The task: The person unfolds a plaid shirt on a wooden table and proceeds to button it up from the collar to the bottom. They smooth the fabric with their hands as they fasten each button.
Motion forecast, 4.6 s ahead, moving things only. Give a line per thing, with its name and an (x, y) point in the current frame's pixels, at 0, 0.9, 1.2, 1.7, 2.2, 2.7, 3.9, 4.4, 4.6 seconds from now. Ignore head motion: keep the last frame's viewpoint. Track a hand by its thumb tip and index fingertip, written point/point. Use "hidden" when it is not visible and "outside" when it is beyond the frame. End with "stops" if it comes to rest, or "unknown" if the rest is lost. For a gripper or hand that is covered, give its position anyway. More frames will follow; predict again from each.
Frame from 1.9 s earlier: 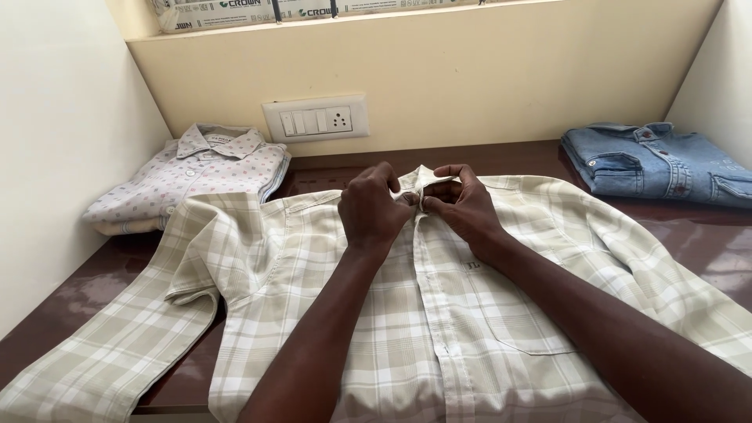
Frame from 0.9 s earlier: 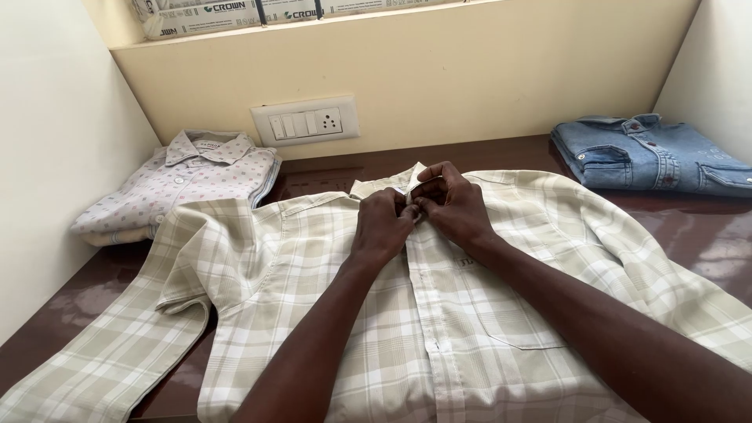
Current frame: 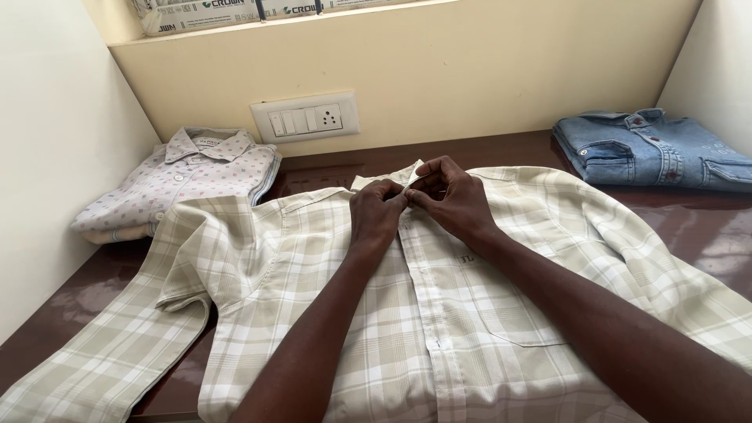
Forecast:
beige and white plaid shirt: (423, 301) (422, 305) (424, 296) (427, 286) stops
left hand: (407, 194)/(405, 195) (393, 208)/(389, 196) (400, 217)/(384, 194) (405, 210)/(398, 205) (406, 214)/(418, 205) (415, 212)/(406, 214) (413, 193)/(410, 197) (419, 207)/(396, 191) (416, 206)/(388, 189)
right hand: (409, 195)/(421, 176) (419, 210)/(421, 201) (424, 217)/(418, 198) (403, 206)/(417, 213) (420, 210)/(433, 217) (427, 202)/(428, 211) (422, 208)/(420, 200) (424, 214)/(416, 204) (423, 205)/(416, 201)

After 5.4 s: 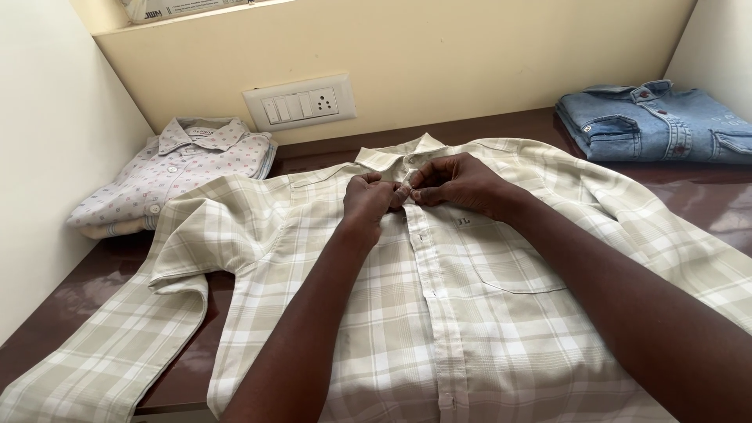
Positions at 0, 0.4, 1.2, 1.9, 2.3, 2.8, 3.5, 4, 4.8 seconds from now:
beige and white plaid shirt: (424, 277) (425, 279) (422, 269) (412, 237) (413, 242) stops
left hand: (401, 187)/(381, 177) (402, 189)/(393, 178) (402, 220)/(374, 196) (391, 182)/(385, 178) (390, 187)/(398, 176) (396, 190)/(398, 187) (396, 185)/(386, 169) (394, 184)/(386, 173) (398, 181)/(379, 168)
right hand: (417, 196)/(411, 188) (409, 196)/(413, 186) (451, 220)/(444, 188) (392, 180)/(409, 181) (403, 187)/(415, 184) (407, 191)/(408, 192) (403, 191)/(403, 185) (402, 191)/(399, 187) (403, 194)/(402, 181)

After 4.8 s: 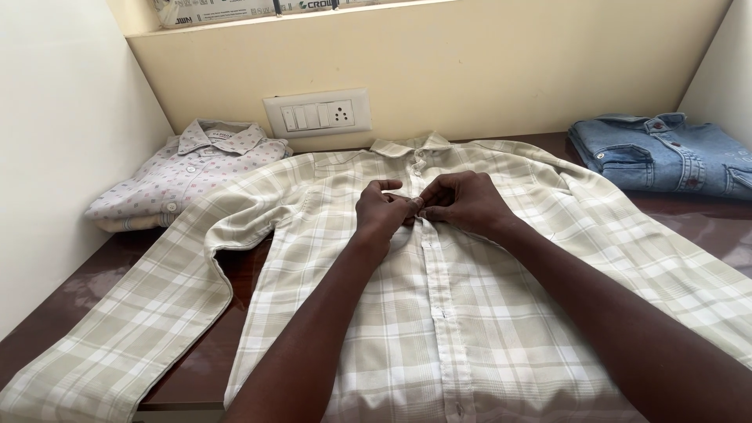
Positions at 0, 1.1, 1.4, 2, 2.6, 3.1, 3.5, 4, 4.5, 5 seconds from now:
beige and white plaid shirt: (432, 268) (429, 269) (429, 270) (433, 273) (435, 262) (432, 241) (432, 237) (438, 244) stops
left hand: (418, 202)/(398, 186) (410, 200)/(384, 188) (409, 198)/(389, 187) (410, 201)/(403, 190) (397, 222)/(374, 196) (401, 191)/(378, 167) (401, 187)/(398, 179) (421, 210)/(418, 207) (427, 214)/(422, 208) (423, 207)/(424, 202)
right hand: (424, 215)/(423, 201) (417, 211)/(421, 201) (417, 208)/(417, 197) (438, 200)/(440, 196) (481, 225)/(471, 195) (447, 189)/(456, 173) (420, 211)/(432, 206) (434, 206)/(433, 211) (435, 207)/(434, 209) (430, 198)/(435, 196)

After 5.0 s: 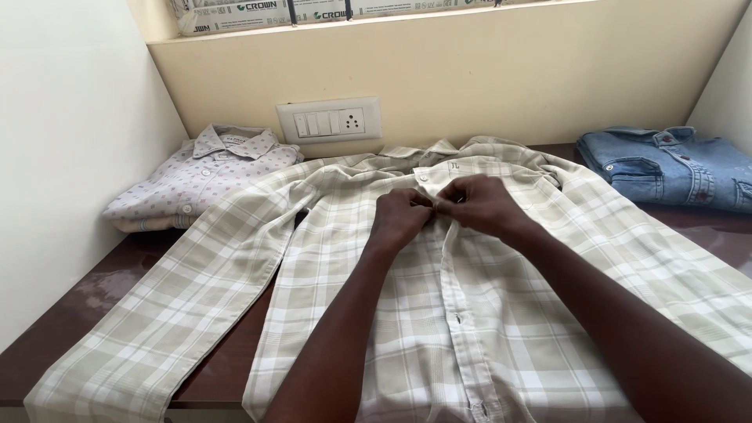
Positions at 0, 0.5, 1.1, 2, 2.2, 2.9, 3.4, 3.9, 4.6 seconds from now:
left hand: (429, 211)/(430, 206) (425, 207)/(428, 207) (426, 209)/(428, 205) (425, 211)/(403, 187) (423, 210)/(402, 187) (432, 203)/(405, 191) (430, 202)/(406, 188) (431, 197)/(403, 191) (428, 206)/(417, 189)
right hand: (436, 202)/(442, 200) (436, 208)/(438, 207) (447, 210)/(434, 205) (436, 216)/(436, 204) (434, 213)/(436, 205) (432, 218)/(443, 198) (438, 211)/(433, 203) (435, 206)/(439, 184) (440, 211)/(436, 204)

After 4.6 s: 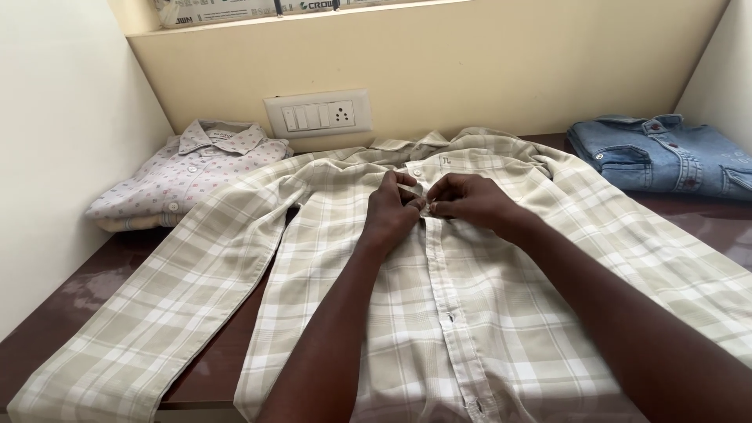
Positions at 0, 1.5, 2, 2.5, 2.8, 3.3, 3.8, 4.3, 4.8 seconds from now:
beige and white plaid shirt: (432, 248) (425, 236) (423, 230) (432, 232) (434, 234) (434, 234) (431, 233) (425, 233) (424, 237)
left hand: (421, 199)/(410, 182) (401, 205)/(378, 180) (397, 201)/(401, 192) (421, 216)/(419, 209) (428, 220)/(425, 213) (420, 209)/(424, 209) (419, 211)/(422, 208) (420, 207)/(423, 206) (425, 212)/(411, 198)
right hand: (433, 204)/(429, 197) (460, 209)/(461, 182) (412, 215)/(434, 211) (435, 218)/(439, 221) (439, 216)/(444, 221) (433, 211)/(436, 203) (434, 212)/(431, 209) (430, 217)/(427, 207) (426, 224)/(426, 210)

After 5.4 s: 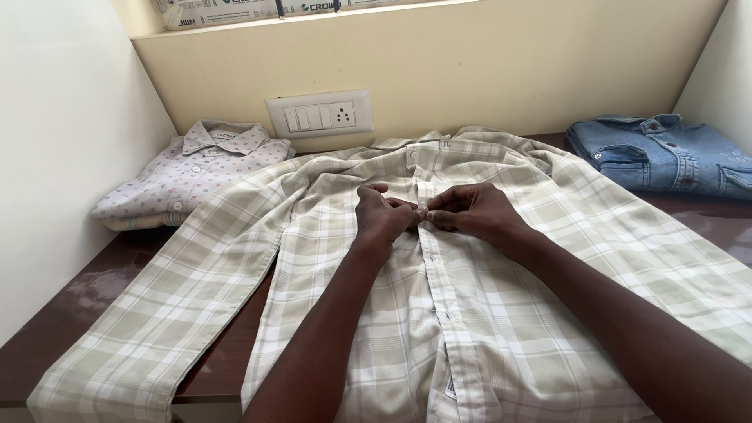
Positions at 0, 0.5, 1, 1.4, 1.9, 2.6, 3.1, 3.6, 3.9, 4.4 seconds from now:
beige and white plaid shirt: (428, 237) (430, 236) (430, 238) (429, 239) (434, 237) (429, 220) (419, 219) (419, 220) (418, 219) (430, 218)
left hand: (420, 212)/(386, 189) (433, 203)/(401, 187) (425, 209)/(397, 186) (425, 204)/(414, 189) (407, 231)/(385, 205) (393, 198)/(374, 175) (402, 185)/(400, 180) (400, 207)/(400, 186) (407, 205)/(406, 192) (433, 223)/(431, 215)
right hand: (433, 219)/(430, 208) (435, 218)/(433, 205) (436, 212)/(432, 209) (427, 220)/(434, 209) (466, 229)/(475, 213) (482, 203)/(490, 180) (417, 216)/(434, 219) (412, 225)/(435, 221) (426, 204)/(433, 207) (447, 203)/(449, 208)

